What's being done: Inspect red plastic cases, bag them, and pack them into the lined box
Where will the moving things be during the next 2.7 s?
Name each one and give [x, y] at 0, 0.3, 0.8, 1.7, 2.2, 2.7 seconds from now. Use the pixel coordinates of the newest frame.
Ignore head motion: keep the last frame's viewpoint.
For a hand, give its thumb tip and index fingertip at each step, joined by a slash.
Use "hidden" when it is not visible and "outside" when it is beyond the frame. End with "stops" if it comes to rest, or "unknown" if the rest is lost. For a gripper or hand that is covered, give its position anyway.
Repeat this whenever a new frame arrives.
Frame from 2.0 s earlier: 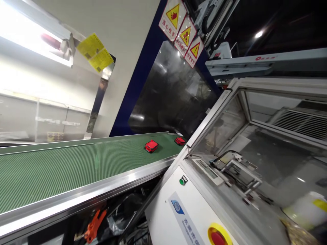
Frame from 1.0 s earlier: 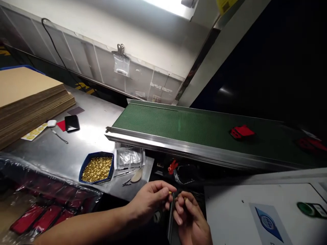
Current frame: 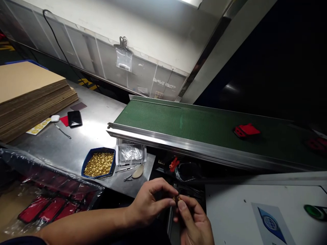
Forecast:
small brass inserts: [178, 198] [175, 202] [194, 209] [243, 227] [249, 230] [239, 229]
left hand: [176, 204]/[176, 195] [175, 206]/[175, 202] [176, 205]/[176, 202] [192, 208]/[191, 206] [197, 214]/[195, 213] [203, 217]/[201, 217]
right hand: [180, 203]/[179, 198] [178, 202]/[172, 201] [179, 204]/[171, 203] [242, 226]/[236, 226] [245, 227]/[240, 228] [240, 228]/[232, 232]

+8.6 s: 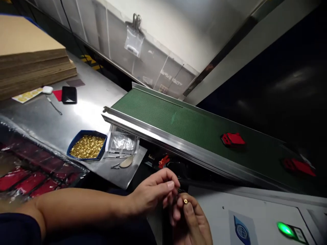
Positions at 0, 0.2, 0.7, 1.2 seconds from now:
small brass inserts: hidden [180, 202] [173, 204] [172, 208]
left hand: [177, 184]/[177, 189] [164, 177]/[166, 176] [154, 184]/[155, 189] [152, 193]/[158, 188]

